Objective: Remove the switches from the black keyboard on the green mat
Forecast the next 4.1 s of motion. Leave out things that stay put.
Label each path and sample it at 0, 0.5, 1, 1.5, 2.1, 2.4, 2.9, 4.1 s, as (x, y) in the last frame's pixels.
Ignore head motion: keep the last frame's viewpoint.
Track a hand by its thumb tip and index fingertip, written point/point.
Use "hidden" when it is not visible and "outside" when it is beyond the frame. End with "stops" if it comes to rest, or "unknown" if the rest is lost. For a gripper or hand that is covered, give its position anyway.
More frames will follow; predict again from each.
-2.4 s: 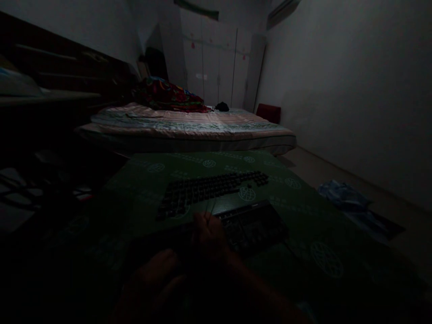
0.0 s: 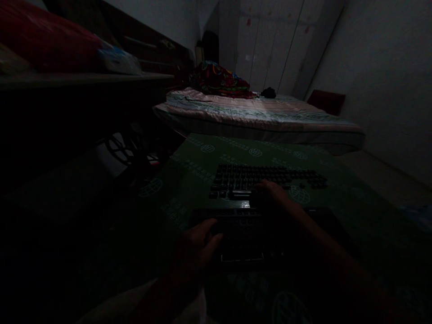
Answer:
black spacebar keycap: (242, 193) (240, 194) (245, 193) (245, 194) (245, 194) (246, 194) (245, 194) (252, 193)
right hand: (256, 195)/(254, 193) (255, 194)/(252, 192) (260, 194)/(258, 193) (259, 195)/(258, 195) (259, 194)/(257, 193) (259, 194)/(258, 194) (258, 194)/(256, 192) outside

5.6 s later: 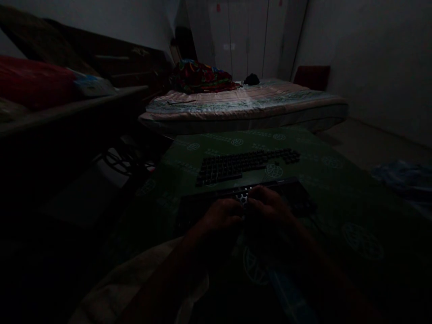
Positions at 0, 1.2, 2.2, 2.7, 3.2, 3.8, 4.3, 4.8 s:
left hand: (242, 220)/(246, 218) (242, 220)/(242, 222) (239, 220)/(239, 219) (242, 222)/(244, 220) (243, 224)/(245, 221) (243, 223)/(243, 220) (242, 221)/(241, 222) (238, 209)/(237, 212)
right hand: (250, 201)/(249, 198) (247, 212)/(246, 210) (239, 213)/(239, 212) (244, 211)/(244, 209) (246, 209)/(246, 206) (246, 208)/(249, 204) (251, 200)/(254, 198) (260, 193)/(258, 201)

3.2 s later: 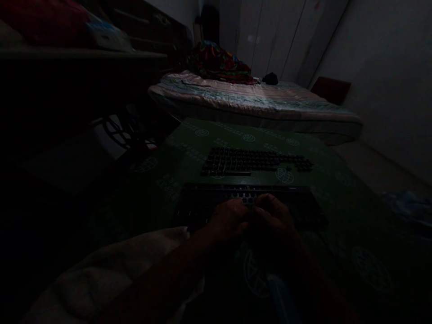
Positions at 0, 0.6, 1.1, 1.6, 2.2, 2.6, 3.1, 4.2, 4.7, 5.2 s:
small black keycap: hidden hidden hidden hidden (250, 205) (248, 207) (248, 208) (254, 182) (255, 176) (253, 174)
left hand: (247, 225)/(249, 222) (247, 224)/(247, 221) (247, 222)/(245, 222) (247, 208)/(245, 211) (246, 211)/(244, 211) (246, 209)/(244, 213) (246, 209)/(244, 211) (245, 208)/(244, 209) (245, 212)/(245, 214) (245, 213)/(245, 216)
right hand: (256, 210)/(256, 206) (256, 209)/(259, 205) (264, 201)/(266, 200) (276, 196)/(271, 204) (254, 212)/(248, 203) (251, 219)/(249, 210) (249, 220)/(249, 210) (257, 175)/(255, 173) stops

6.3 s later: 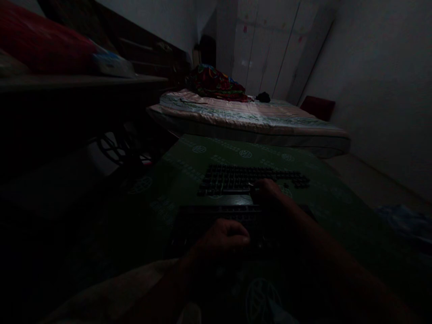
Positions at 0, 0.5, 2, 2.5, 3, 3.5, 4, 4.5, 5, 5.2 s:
metal wire keycap puller: (252, 185) (252, 185) (295, 230) (290, 228) (289, 220) (289, 213) (286, 212) (272, 222) hidden hidden
left hand: (249, 242)/(247, 244) (249, 242)/(248, 245) (251, 245)/(255, 245) (254, 247)/(254, 247) (258, 248)/(255, 248) (255, 249)/(257, 245) (255, 248)/(255, 245) (253, 248)/(254, 245) stops
right hand: (257, 195)/(252, 191) (257, 195)/(252, 190) (284, 215)/(275, 229) (282, 217)/(273, 229) (278, 215)/(270, 219) (263, 229)/(261, 226) (262, 236)/(262, 238) (260, 230)/(262, 235) (258, 228)/(262, 234) (256, 229)/(260, 234)

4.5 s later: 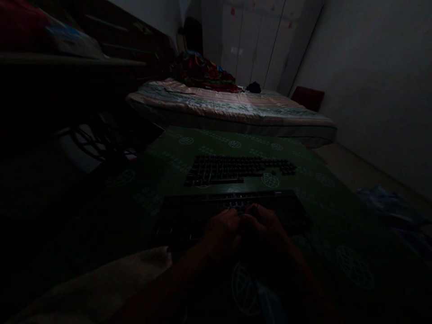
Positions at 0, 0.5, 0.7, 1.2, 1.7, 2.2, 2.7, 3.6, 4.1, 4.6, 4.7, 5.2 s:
metal wire keycap puller: (256, 208) hidden hidden hidden (257, 210) (259, 209) (269, 207) (253, 211) stops
left hand: (238, 234)/(240, 231) (237, 234)/(240, 229) (236, 233)/(239, 229) (238, 234)/(241, 229) (238, 236)/(242, 233) (240, 235)/(241, 233) (243, 231)/(242, 234) (232, 220)/(229, 220) stops
right hand: (244, 216)/(246, 221) (242, 215)/(246, 220) (241, 216)/(244, 220) (242, 213)/(247, 220) (245, 210)/(248, 220) (248, 206)/(251, 217) (257, 200)/(255, 214) (240, 225)/(231, 212) (237, 228)/(229, 221) stops

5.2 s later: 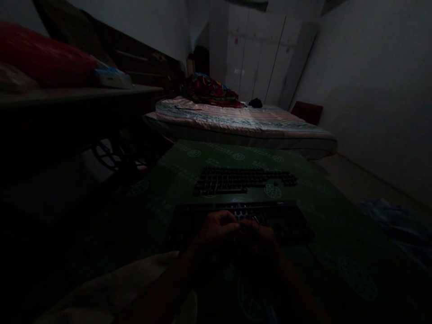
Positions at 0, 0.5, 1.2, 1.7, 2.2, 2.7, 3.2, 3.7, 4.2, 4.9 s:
small black keycap: hidden hidden (235, 218) (253, 195) (253, 198) (253, 193) (251, 192) stops
left hand: (240, 225)/(236, 226) (237, 225)/(235, 226) (234, 222)/(231, 223) (236, 223)/(234, 224) (238, 228)/(236, 229) (239, 230)/(237, 231) (239, 230)/(237, 231) (239, 231)/(237, 231) (242, 230)/(240, 231) (256, 237)/(256, 237)
right hand: (242, 234)/(235, 231) (241, 233)/(234, 231) (242, 230)/(235, 223) (257, 198)/(253, 195) (256, 190)/(255, 189) (256, 192)/(254, 191) (256, 191)/(252, 190) (257, 190)/(253, 189) (275, 183)/(269, 194) (263, 209)/(264, 224)

